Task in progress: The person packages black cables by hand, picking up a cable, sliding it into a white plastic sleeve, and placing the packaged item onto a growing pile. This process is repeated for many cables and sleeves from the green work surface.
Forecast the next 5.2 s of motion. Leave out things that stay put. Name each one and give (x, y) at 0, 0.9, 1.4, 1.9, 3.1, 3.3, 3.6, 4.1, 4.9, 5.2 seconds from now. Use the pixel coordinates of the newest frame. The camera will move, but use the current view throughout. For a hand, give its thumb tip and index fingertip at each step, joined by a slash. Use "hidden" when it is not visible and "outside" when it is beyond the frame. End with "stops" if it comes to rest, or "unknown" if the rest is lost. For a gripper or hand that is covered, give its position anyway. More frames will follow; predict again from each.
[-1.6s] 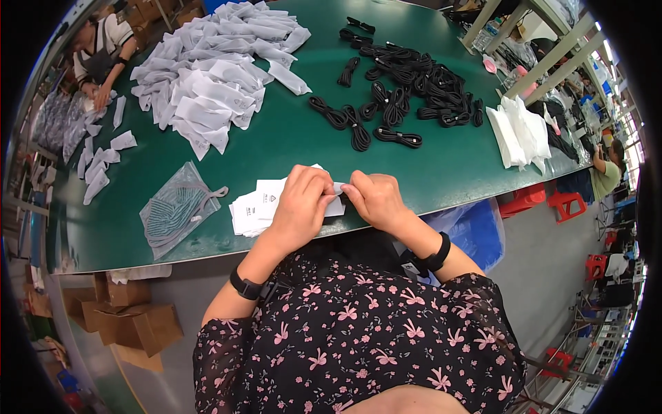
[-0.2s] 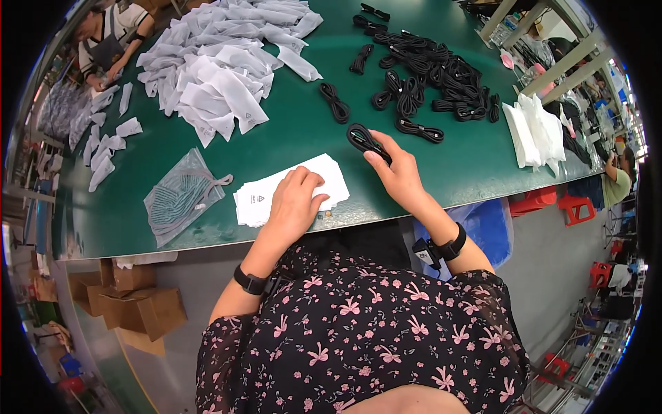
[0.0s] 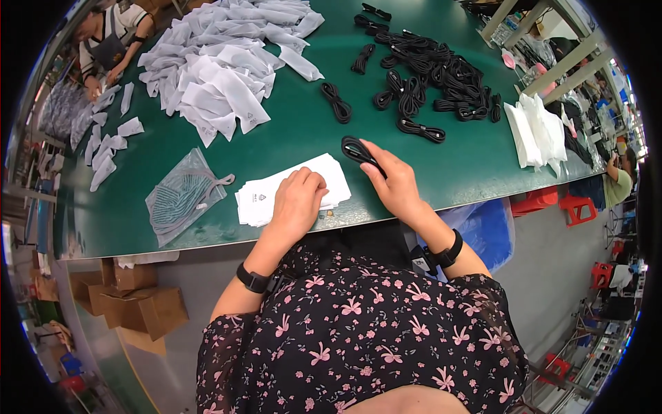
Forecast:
coiled black cable: (363, 156) (352, 191) hidden hidden hidden hidden hidden hidden hidden hidden
coiled black cable: (336, 102) (336, 102) (336, 100) (354, 128) (354, 194) (354, 182) (321, 142) hidden hidden hidden
coiled black cable: (421, 130) (421, 130) (421, 130) (421, 130) (421, 130) (421, 130) (421, 130) (420, 130) (358, 205) (350, 190)
white plastic sleeve: (292, 187) (298, 185) (258, 106) (266, 98) (292, 95) stops
white plastic sleeve: hidden hidden (296, 185) (296, 185) (298, 179) (324, 182) (320, 157) (250, 98) stops
white plastic sleeve: hidden hidden hidden hidden hidden hidden (303, 189) (303, 189) (288, 192) (292, 192)
left hand: (324, 192)/(320, 185) (327, 184)/(326, 182) (237, 87)/(242, 86) (248, 104)/(245, 92) (329, 190)/(328, 187) (326, 174)/(321, 170) (310, 129)/(317, 132) (272, 132)/(267, 119) (326, 191)/(322, 188) (312, 180)/(311, 178)
right hand: (365, 165)/(365, 141) (348, 195)/(342, 181) (339, 122)/(340, 98) (354, 141)/(359, 121) (354, 194)/(353, 186) (344, 188)/(347, 168) (349, 175)/(351, 143) (428, 137)/(432, 118) (369, 198)/(360, 193) (368, 183)/(357, 187)

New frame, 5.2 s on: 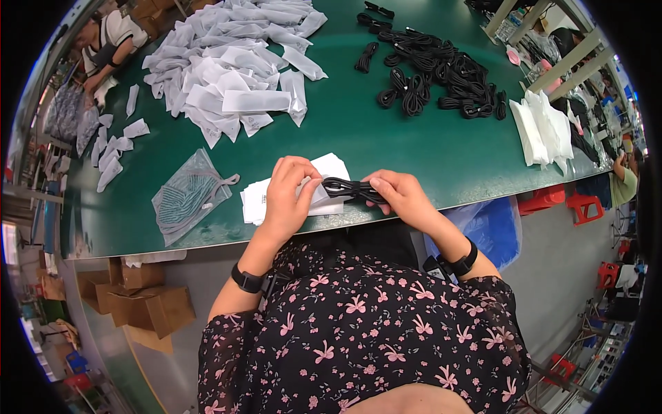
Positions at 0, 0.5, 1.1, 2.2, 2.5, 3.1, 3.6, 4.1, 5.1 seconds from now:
coiled black cable: (354, 189) (357, 172) (353, 178) (334, 145) hidden hidden hidden hidden hidden
coiled black cable: hidden (416, 94) (416, 94) (416, 94) (404, 88) (409, 127) (398, 140) (396, 141) (362, 191)
white plastic sleeve: (295, 191) (288, 188) (289, 186) (321, 161) (253, 90) (278, 93) stops
left hand: (316, 180)/(314, 178) (309, 178)/(307, 177) (318, 178)/(314, 177) (312, 134)/(311, 134) (236, 80)/(229, 70) (194, 197)/(188, 194) (280, 216)/(268, 169) (318, 199)/(306, 161) (336, 183)/(334, 181)
right hand: (372, 182)/(361, 186) (376, 176)/(365, 174) (371, 194)/(368, 176) (341, 160)/(340, 136) (391, 105)/(394, 85) (416, 138)/(416, 115) (403, 149)/(405, 127) (399, 149)/(404, 131) (360, 192)/(353, 174)

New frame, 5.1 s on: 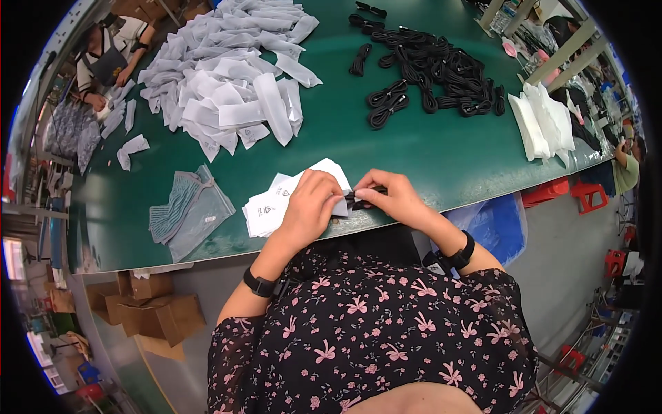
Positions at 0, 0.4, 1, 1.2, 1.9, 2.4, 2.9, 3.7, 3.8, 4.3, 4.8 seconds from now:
coiled black cable: (362, 198) (340, 164) hidden hidden hidden hidden hidden hidden hidden hidden hidden
coiled black cable: (387, 111) (387, 111) (397, 105) (390, 124) (355, 193) hidden hidden hidden hidden hidden hidden
coiled black cable: (387, 94) (387, 94) (387, 94) (387, 94) (387, 94) (387, 94) (367, 110) (350, 182) (353, 179) (358, 182) (298, 115)
white plastic sleeve: (300, 200) (322, 178) (257, 112) (257, 112) (257, 112) (257, 112) hidden hidden hidden hidden hidden
white plastic sleeve: hidden hidden (307, 195) (296, 198) (298, 202) (298, 152) (266, 136) stops
white plastic sleeve: hidden hidden hidden hidden hidden (305, 199) (296, 196) (292, 187) (292, 193) (303, 193) (285, 139)
left hand: (335, 191)/(333, 189) (318, 160)/(317, 161) (291, 153)/(285, 144) (324, 196)/(319, 188) (326, 193)/(322, 190) (278, 141)/(280, 138) (328, 189)/(322, 180) (321, 185)/(317, 184) (318, 187)/(314, 185) (325, 184)/(323, 181) (264, 120)/(270, 116)
right hand: (360, 198)/(352, 181) (348, 177)/(341, 154) (387, 130)/(385, 114) (392, 137)/(395, 126) (358, 193)/(356, 187) (355, 137)/(342, 113) (382, 116)/(380, 108) (370, 190)/(358, 173) (372, 187)/(360, 170) (360, 182)/(351, 175) (344, 123)/(336, 100)

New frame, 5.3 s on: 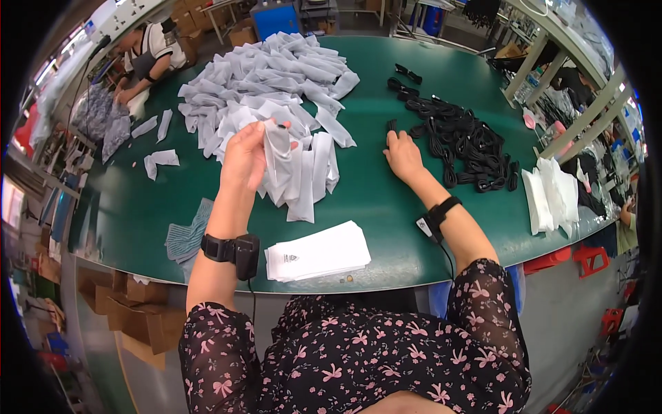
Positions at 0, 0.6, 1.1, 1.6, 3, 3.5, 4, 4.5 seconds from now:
coiled black cable: (392, 130) (381, 162) (399, 172) (378, 219) (377, 213) hidden hidden hidden
white plastic sleeve: (277, 157) (250, 106) hidden hidden hidden hidden hidden hidden
white plastic sleeve: (318, 250) (318, 250) (318, 250) (316, 249) (342, 236) (345, 227) hidden hidden
left hand: (261, 117)/(274, 117) (228, 80)/(240, 82) (300, 169)/(300, 157) (345, 248)/(339, 244) (344, 217)/(343, 217) (343, 194)/(352, 191) (311, 203)/(321, 164) (312, 214)/(322, 182)
right hand: (386, 150)/(390, 136) (385, 174)/(392, 161) (399, 182)/(404, 175) (384, 231)/(384, 215) (380, 214)/(386, 205) (355, 225)/(354, 207) (391, 129)/(394, 119) (390, 86)/(403, 72)

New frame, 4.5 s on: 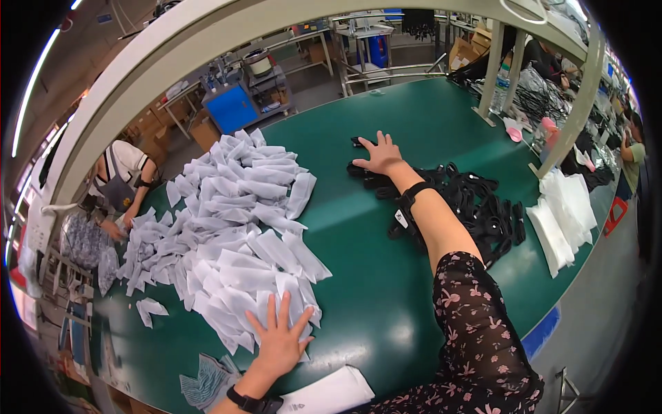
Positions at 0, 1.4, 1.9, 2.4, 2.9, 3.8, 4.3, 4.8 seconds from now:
coiled black cable: hidden hidden (421, 293) (421, 315) (369, 379) hidden hidden hidden
coiled black cable: hidden hidden hidden (390, 310) (390, 310) (393, 313) (379, 372) (365, 391)
white plastic sleeve: (327, 393) (327, 393) (317, 394) (316, 398) (314, 407) (259, 401) stops
white plastic sleeve: hidden hidden hidden hidden hidden (332, 388) (320, 387) (320, 393)
heap of black cables: (455, 205) (443, 249) (418, 287) stops
left hand: (309, 343)/(310, 312) (297, 326)/(298, 301) (350, 374)/(345, 369) (347, 372)/(342, 372) (342, 375)/(340, 376) (332, 373)/(326, 364) (346, 376)/(342, 375) (339, 377)/(336, 376)
right hand: (355, 164)/(365, 140) (449, 230)/(459, 206) (405, 315)/(422, 305) (423, 328)/(427, 311) (389, 380)/(379, 374) (388, 318)/(392, 300) (384, 375)/(381, 359) (380, 391)/(373, 380)

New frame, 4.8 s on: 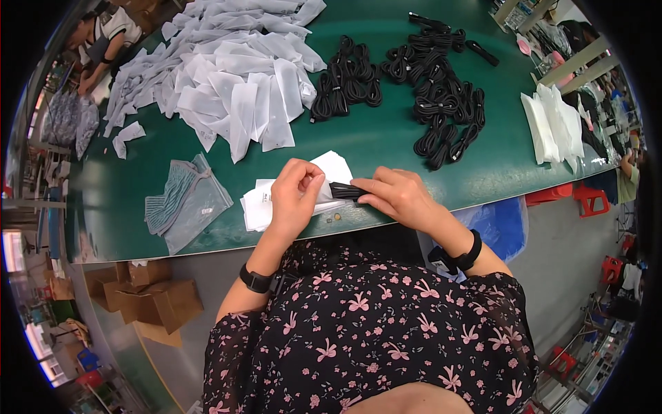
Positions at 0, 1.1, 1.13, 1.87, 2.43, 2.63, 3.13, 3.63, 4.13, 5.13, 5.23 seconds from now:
coiled black cable: (350, 191) (316, 138) (316, 138) hidden hidden hidden hidden hidden hidden hidden hidden
coiled black cable: hidden hidden hidden (365, 126) (348, 186) (361, 187) (361, 196) (353, 194) (351, 191) (344, 198) (335, 197)
white plastic sleeve: (298, 191) (310, 155) (310, 144) (251, 94) stops
white plastic sleeve: hidden (311, 193) (311, 193) (296, 192) (294, 192) (295, 195) (292, 197) (286, 196) (283, 192) (287, 200) (286, 200)
left hand: (320, 178)/(317, 176) (304, 140)/(302, 140) (296, 130)/(296, 129) (331, 184)/(329, 177) (324, 182)/(322, 180) (328, 187)/(327, 185) (322, 191)/(321, 188) (315, 188)/(316, 186) (310, 188)/(308, 186) stops
right hand: (364, 201)/(358, 184) (338, 152)/(335, 133) (336, 145)/(334, 125) (379, 141)/(368, 113) (374, 193)/(352, 173) (367, 195)/(354, 177) (362, 192)/(357, 205) (359, 199)/(352, 207) (355, 192)/(352, 202) (343, 207)/(336, 194) (341, 205)/(333, 186)

